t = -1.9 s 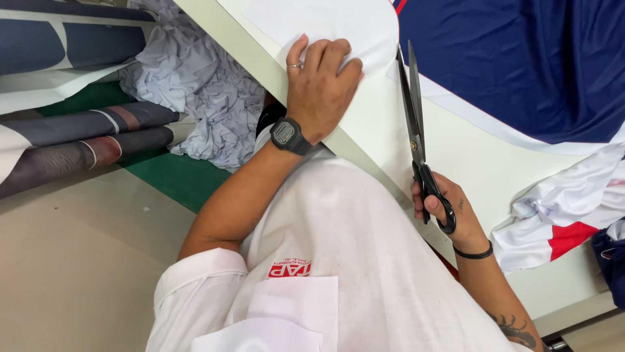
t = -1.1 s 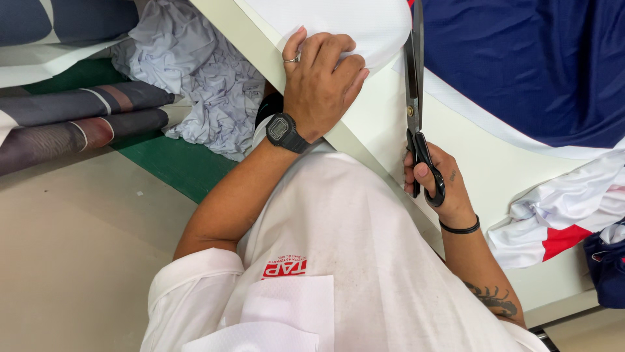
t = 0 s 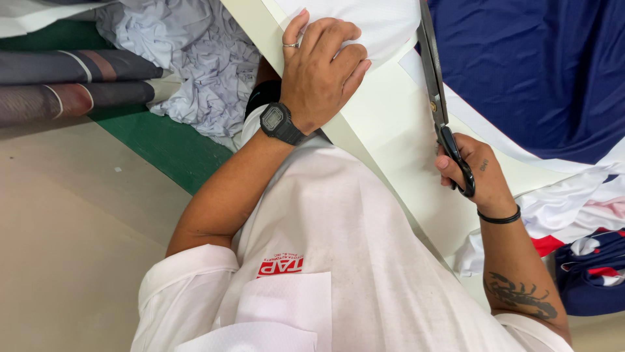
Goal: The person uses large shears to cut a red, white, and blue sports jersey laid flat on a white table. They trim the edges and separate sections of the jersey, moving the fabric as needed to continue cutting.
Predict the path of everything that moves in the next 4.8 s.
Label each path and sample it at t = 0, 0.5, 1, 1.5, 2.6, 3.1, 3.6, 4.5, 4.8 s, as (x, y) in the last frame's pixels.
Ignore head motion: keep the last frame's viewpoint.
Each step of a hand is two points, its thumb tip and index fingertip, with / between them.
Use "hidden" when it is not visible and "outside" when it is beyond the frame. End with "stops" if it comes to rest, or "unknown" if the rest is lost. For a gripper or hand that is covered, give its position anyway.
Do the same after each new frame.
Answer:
large black-handled shears: (438, 110) (458, 99) (483, 89) (480, 67) (487, 58) (475, 48) (472, 45) (469, 46) (449, 27)
rounded white fabric scrap: (366, 20) (373, 23) (378, 15) (384, 15) (392, 27) stops
left hand: (362, 63)/(361, 57) (366, 60)/(363, 56) (371, 56)/(371, 51) (372, 61)/(372, 59) (388, 43)/(362, 11) unknown
right hand: (435, 157)/(441, 161) (456, 150)/(467, 154) (501, 144)/(494, 140) (501, 122)/(495, 121) (494, 115)/(513, 116) (491, 99)/(493, 104) (483, 98)/(488, 99) (479, 96)/(491, 100) (472, 73)/(478, 84)

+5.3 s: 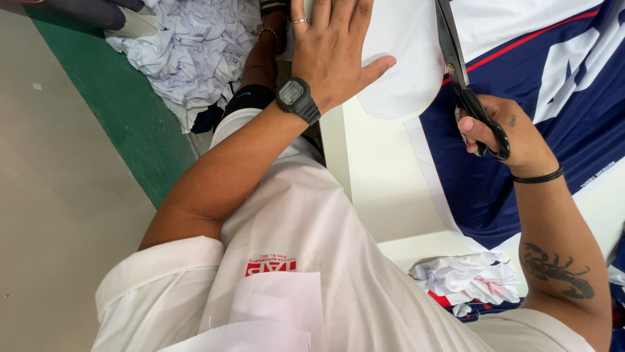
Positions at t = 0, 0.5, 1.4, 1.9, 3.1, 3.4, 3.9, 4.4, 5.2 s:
large black-handled shears: (456, 70) (456, 66) (439, 37) (426, 101) (164, 131) (152, 118) (152, 116) (160, 120) (142, 89)
rounded white fabric scrap: (400, 51) (400, 51) (400, 51) (321, 59) hidden hidden hidden hidden hidden
left hand: (391, 56)/outside (391, 55)/outside (387, 57)/outside (281, 55)/(271, 35) (88, 21)/outside (83, 14)/outside (84, 11)/outside stops
right hand: (456, 120)/(464, 131) (454, 118)/(467, 127) (451, 81)/(447, 98) (407, 143)/(423, 150) (120, 184)/(164, 173) (102, 171)/(151, 161) (104, 163)/(147, 162) (116, 158)/(147, 171) (91, 129)/(137, 145)

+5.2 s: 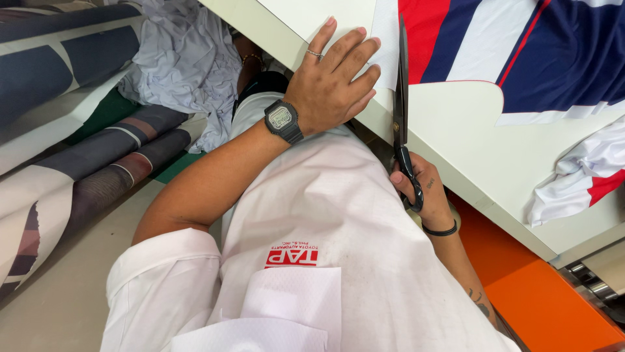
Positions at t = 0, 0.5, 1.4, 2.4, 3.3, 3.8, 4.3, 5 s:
large black-handled shears: (400, 129) (400, 106) (401, 103) (401, 75) (480, 51) outside outside (353, 141)
red, white and navy jersey panel: (527, 44) (527, 44) (527, 44) (527, 44) outside outside outside outside
narrow white fabric strip: (387, 34) (387, 34) (387, 34) (387, 34) (170, 79) hidden hidden hidden
left hand: (368, 89)/(368, 70) (367, 91)/(365, 73) (369, 88)/(367, 73) (370, 90)/(368, 75) (180, 80)/(167, 63) outside unknown
right hand: (390, 174)/(398, 177) (400, 158)/(394, 159) (390, 149)/(398, 157) (407, 123)/(396, 131) (454, 99)/(501, 81) (478, 50)/(535, 49) (503, 47)/(562, 46) (337, 187)/(321, 184)

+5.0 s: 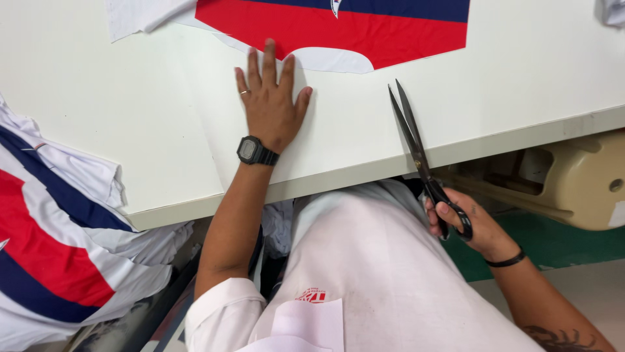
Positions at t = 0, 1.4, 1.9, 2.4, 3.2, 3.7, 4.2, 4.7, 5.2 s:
large black-handled shears: (420, 162) (422, 153) (420, 154) (426, 147) (401, 139) (401, 139) (406, 139) (429, 131) (447, 118)
left hand: (312, 90)/(298, 58) outside outside outside (339, 96)/(335, 74) (336, 96)/(332, 76) (337, 96)/(334, 76) (344, 96)/(341, 75) (349, 93)/(346, 72)
right hand: (436, 204)/(428, 208) (425, 190)/(417, 195) (426, 190)/(416, 196) (439, 184)/(422, 191) (408, 173)/(408, 183) (407, 171)/(413, 185) (414, 171)/(423, 185) (438, 164)/(455, 175) (460, 153)/(479, 158)

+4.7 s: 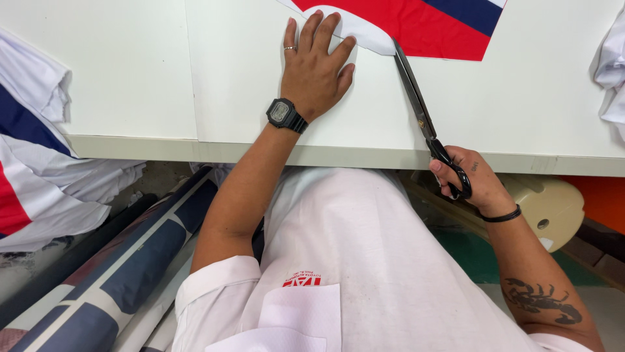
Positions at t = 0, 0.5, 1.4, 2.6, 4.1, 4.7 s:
large black-handled shears: (426, 125) (447, 116) (456, 92) (463, 94) (474, 88) (451, 86)
left hand: (347, 66)/(350, 41) (353, 65)/(356, 40) (401, 78)/(396, 51) outside outside outside
right hand: (428, 161)/(440, 175) (451, 154)/(466, 164) (474, 128)/(484, 136) (463, 136)/(482, 139) (471, 133)/(494, 134) (452, 129)/(465, 125)

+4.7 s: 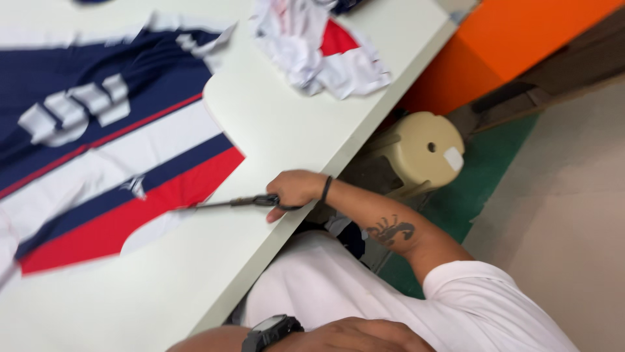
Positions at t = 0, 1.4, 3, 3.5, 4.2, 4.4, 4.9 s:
large black-handled shears: (242, 201) (255, 194) (242, 175) (241, 187) (228, 183) (229, 180) (231, 169)
left hand: outside outside (258, 281)/(265, 272) (201, 212)/(171, 204) (196, 216)/(165, 202) stops
right hand: (269, 223)/(284, 202) (280, 215)/(294, 194) (272, 189)/(288, 177) (270, 198)/(287, 191) (255, 189)/(275, 185) (255, 191)/(278, 179) (259, 178)/(278, 164)

